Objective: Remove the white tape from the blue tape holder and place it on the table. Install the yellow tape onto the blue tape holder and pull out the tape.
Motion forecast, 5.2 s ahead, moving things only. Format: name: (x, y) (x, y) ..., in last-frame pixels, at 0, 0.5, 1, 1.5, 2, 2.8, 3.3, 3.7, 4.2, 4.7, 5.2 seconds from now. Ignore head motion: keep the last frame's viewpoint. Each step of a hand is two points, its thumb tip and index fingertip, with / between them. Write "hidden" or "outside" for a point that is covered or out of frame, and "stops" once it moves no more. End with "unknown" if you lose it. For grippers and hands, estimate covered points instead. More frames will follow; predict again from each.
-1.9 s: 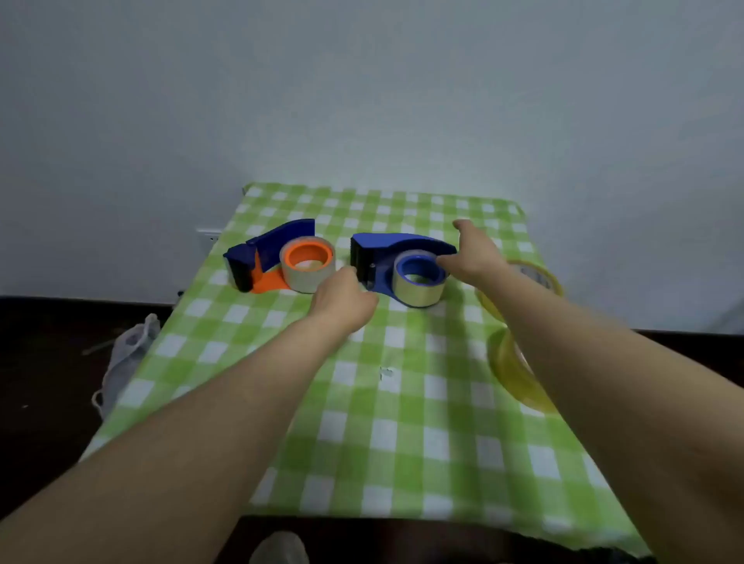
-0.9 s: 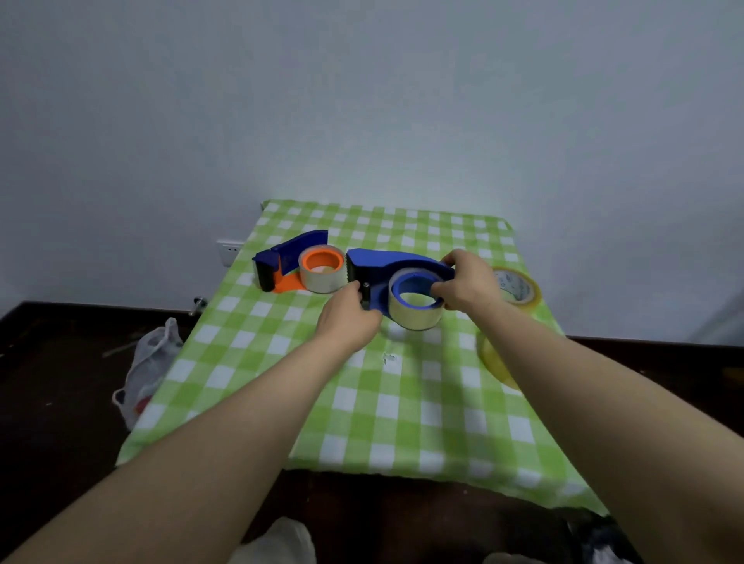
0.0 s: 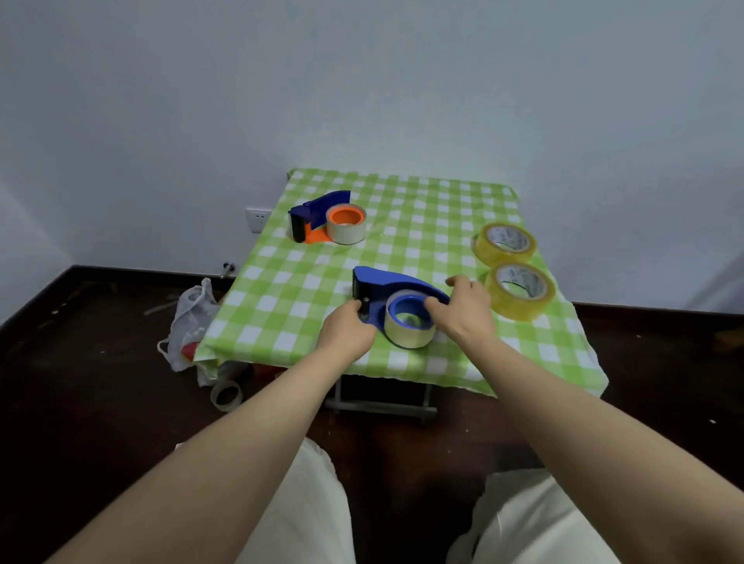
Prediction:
blue tape dispenser: (394, 297) (391, 296) (400, 261) (400, 263) (410, 276) (375, 269) (374, 268) (388, 273) (384, 280) (373, 289) (364, 288)
white tape roll: (409, 319) (409, 318) (411, 275) (412, 270) (421, 263) (438, 263) (426, 267) stops
yellow tape roll: (520, 291) (520, 291) (520, 291) (520, 291) (520, 291) (520, 291) (520, 291) (520, 291) (517, 288) (456, 246) (391, 272)
left hand: (368, 326)/(362, 305) (364, 328)/(374, 319) (383, 258)/(376, 271) (404, 260)/(412, 261) (416, 256)/(415, 252) (358, 237)/(365, 238) (349, 235)/(357, 237) (362, 242)/(371, 243) (359, 247)/(370, 250) (357, 250)/(366, 258) (355, 245)/(363, 259)
right hand: (429, 300)/(446, 284) (415, 339)/(414, 325) (411, 289)/(411, 287) (416, 299)/(417, 285) (448, 255)/(439, 261) (450, 273)/(447, 269) (440, 279)/(428, 274) (503, 287)/(504, 271) (523, 300)/(512, 292) (464, 263)/(465, 246) (402, 270)/(396, 257)

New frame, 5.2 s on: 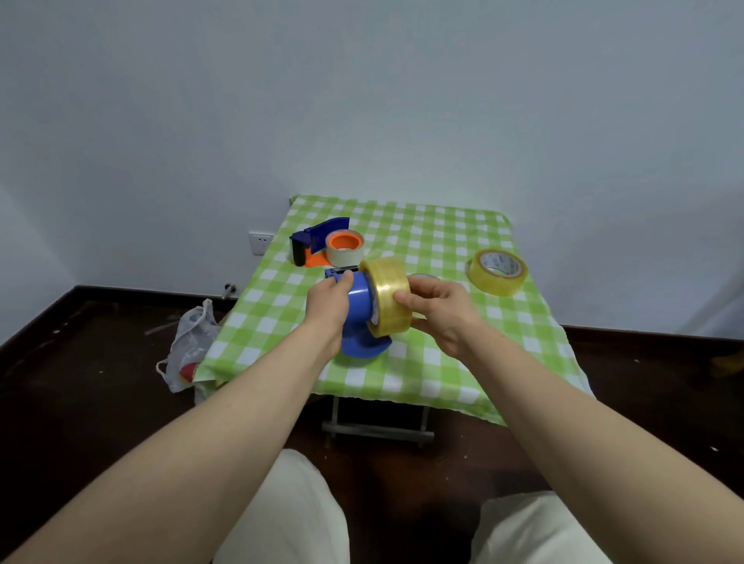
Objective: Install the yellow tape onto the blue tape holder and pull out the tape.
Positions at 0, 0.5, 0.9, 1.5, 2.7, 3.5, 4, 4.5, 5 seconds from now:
blue tape dispenser: (359, 312) (354, 315) (352, 315) (349, 324) (354, 325) (357, 331) (361, 314) (370, 316) (369, 314)
yellow tape roll: (386, 297) (365, 299) (359, 307) (358, 318) (366, 322) (369, 331) (370, 330) (380, 336) (382, 337)
left hand: (351, 271)/(359, 284) (340, 267)/(364, 280) (368, 305)/(369, 296) (365, 339)/(373, 314) (360, 333)/(365, 312) (372, 333)/(376, 332) (368, 350)/(380, 332) (384, 343)/(388, 334) (388, 346)/(390, 335)
right hand: (396, 295)/(390, 282) (372, 301)/(368, 287) (381, 314)/(369, 296) (368, 309)/(361, 306) (373, 304)/(364, 299) (378, 329)/(380, 325) (371, 317)/(366, 316) (384, 315)/(378, 315) (382, 309)/(374, 309)

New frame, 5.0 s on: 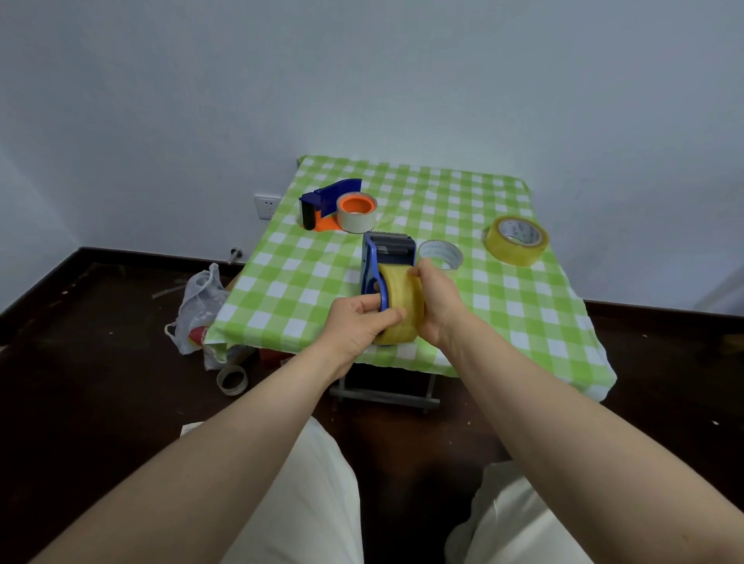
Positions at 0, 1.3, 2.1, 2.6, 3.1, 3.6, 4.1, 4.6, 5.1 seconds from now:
blue tape dispenser: (386, 279) (395, 266) (395, 269) (404, 271) (407, 275) (408, 275) (408, 276) (406, 272) (406, 266)
left hand: (405, 313)/(407, 301) (417, 329)/(409, 301) (395, 299)/(399, 305) (405, 317)/(413, 308) (409, 322)/(416, 311) (409, 308)/(411, 308) (410, 311)/(412, 310) (410, 306)/(412, 304) (406, 319)/(420, 304)
right hand: (400, 274)/(390, 274) (413, 295)/(401, 282) (400, 302)/(394, 283) (411, 284)/(405, 289) (415, 287)/(407, 288) (417, 299)/(418, 293) (421, 300)/(411, 283) (417, 292)/(416, 294) (405, 276)/(397, 278)

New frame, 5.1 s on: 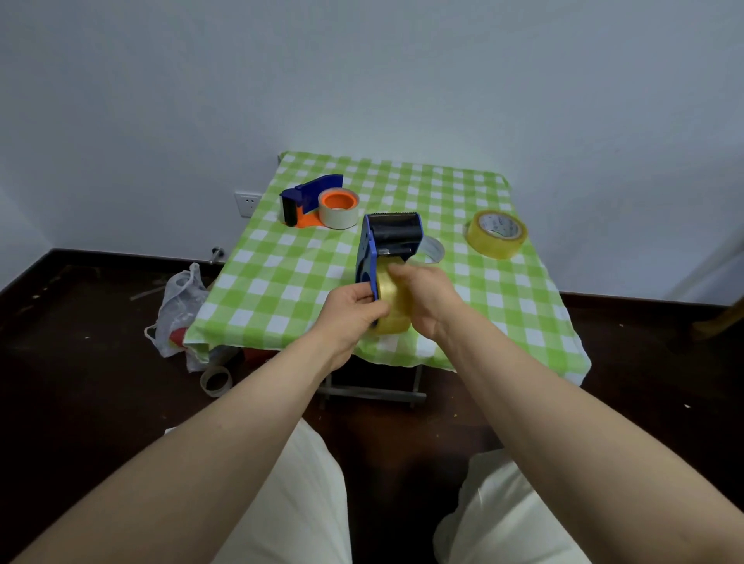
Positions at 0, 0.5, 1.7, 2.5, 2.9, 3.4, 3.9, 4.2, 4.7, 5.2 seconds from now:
blue tape dispenser: (387, 259) (379, 256) (374, 256) (378, 249) (372, 247) (377, 246) (372, 247) (379, 244) stops
yellow tape roll: (393, 295) (375, 292) (376, 290) (377, 284) (372, 283) (378, 282) (372, 282) (375, 278) (383, 272) (376, 274)
left hand: (388, 313)/(401, 297) (371, 278)/(375, 283) (360, 274)/(370, 283) (368, 275)/(367, 276) (361, 270)/(368, 276) (366, 273)/(371, 273) (360, 264)/(361, 273) (360, 265)/(368, 267) (374, 270)/(381, 247) (367, 258)/(363, 261)
right hand: (387, 270)/(379, 272) (378, 293)/(363, 273) (376, 313)/(382, 281) (379, 288)/(382, 278) (375, 286)/(373, 274) (379, 284)/(382, 274) (374, 288)/(372, 271) (382, 294)/(379, 270) (389, 280)/(387, 260) (383, 288)/(383, 265)

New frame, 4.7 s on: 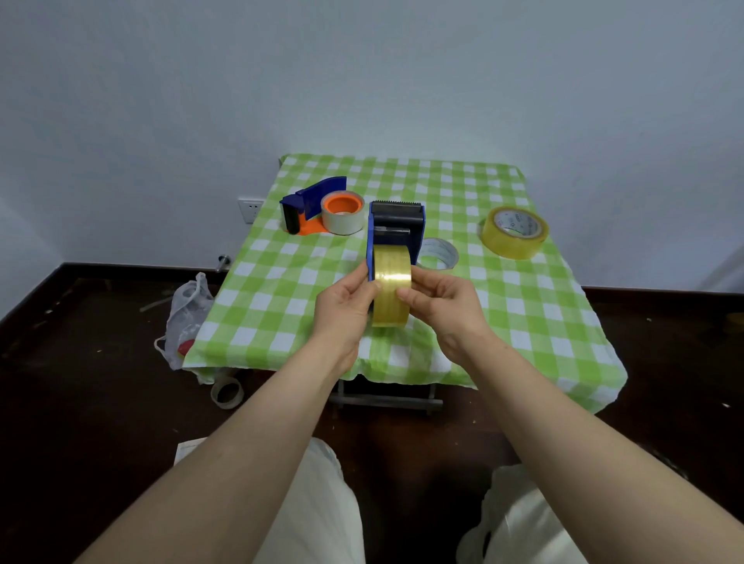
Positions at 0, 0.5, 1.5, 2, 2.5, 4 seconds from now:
blue tape dispenser: (394, 249) (390, 249) (386, 253) (378, 253) (378, 252) (363, 248)
left hand: (382, 283)/(389, 257) (375, 270)/(370, 271) (379, 284)/(385, 286) (394, 266)/(395, 272) (393, 266)/(388, 272) (382, 258)/(377, 264)
right hand: (399, 294)/(396, 271) (393, 303)/(393, 276) (395, 288)/(388, 284) (404, 284)/(397, 276) (407, 277)/(390, 276) (401, 276)/(382, 255)

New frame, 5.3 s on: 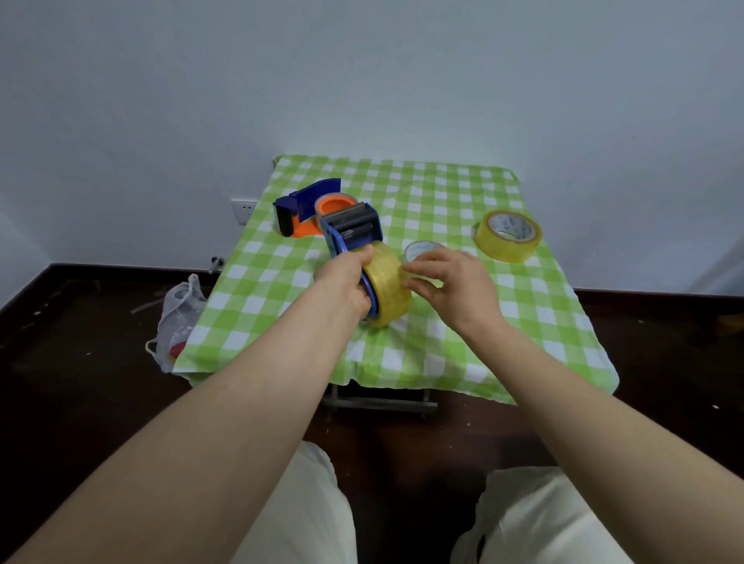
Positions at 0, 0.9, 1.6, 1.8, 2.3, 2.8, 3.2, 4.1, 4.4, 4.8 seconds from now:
blue tape dispenser: (360, 250) (361, 249) (363, 250) (364, 254) (382, 280) (402, 286) (407, 266) (412, 273) (425, 297) (421, 284)
yellow tape roll: (385, 284) (384, 282) (385, 282) (385, 283) (392, 284) (414, 288) (412, 287) (412, 292) (421, 304) (433, 307)
left hand: (381, 252)/(378, 261) (379, 249)/(372, 258) (377, 247)/(375, 257) (376, 247)/(375, 258) (399, 266)/(409, 269) (439, 313)/(425, 278) (441, 297)/(429, 282) (440, 285)/(420, 293) (432, 295)/(438, 298) (455, 285)/(429, 302)
right hand: (403, 284)/(400, 272) (403, 276)/(405, 266) (398, 270)/(396, 270) (400, 276)/(397, 275) (406, 237)/(406, 239) (429, 225)/(429, 228) (431, 221)/(433, 224) (424, 227)/(430, 208) (441, 232)/(449, 234) (447, 229)/(453, 235)

